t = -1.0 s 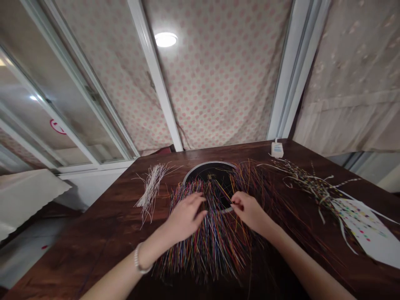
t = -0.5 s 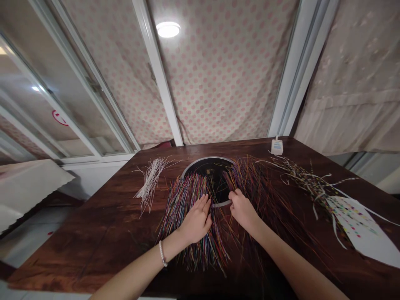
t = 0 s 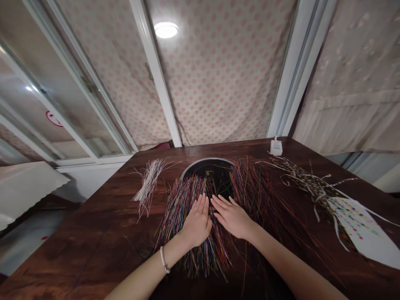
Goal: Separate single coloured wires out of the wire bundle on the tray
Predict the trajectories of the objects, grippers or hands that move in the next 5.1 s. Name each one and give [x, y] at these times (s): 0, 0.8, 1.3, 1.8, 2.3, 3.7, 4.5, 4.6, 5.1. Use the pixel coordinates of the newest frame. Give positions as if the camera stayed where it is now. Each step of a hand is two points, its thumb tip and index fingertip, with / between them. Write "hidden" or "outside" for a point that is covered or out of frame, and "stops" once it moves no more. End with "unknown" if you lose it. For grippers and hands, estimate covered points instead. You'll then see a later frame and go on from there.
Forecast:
white wire: hidden [221, 188] [228, 192] [230, 194] [227, 192] [202, 194] [203, 195] stops
left hand: [208, 218]/[210, 199] [204, 207]/[208, 202] [206, 208]/[208, 203] [206, 208]/[209, 204] [206, 209]/[209, 204] [209, 202]/[212, 206] [209, 201]/[212, 203] [209, 200]/[213, 203] [213, 201]/[214, 205]
right hand: [218, 213]/[212, 200] [223, 205]/[215, 198] [230, 202]/[227, 199] [232, 203]/[234, 205] [233, 204]/[234, 207] [216, 209]/[216, 214] [215, 210]/[215, 214] [215, 210]/[215, 214] [219, 203]/[220, 206]

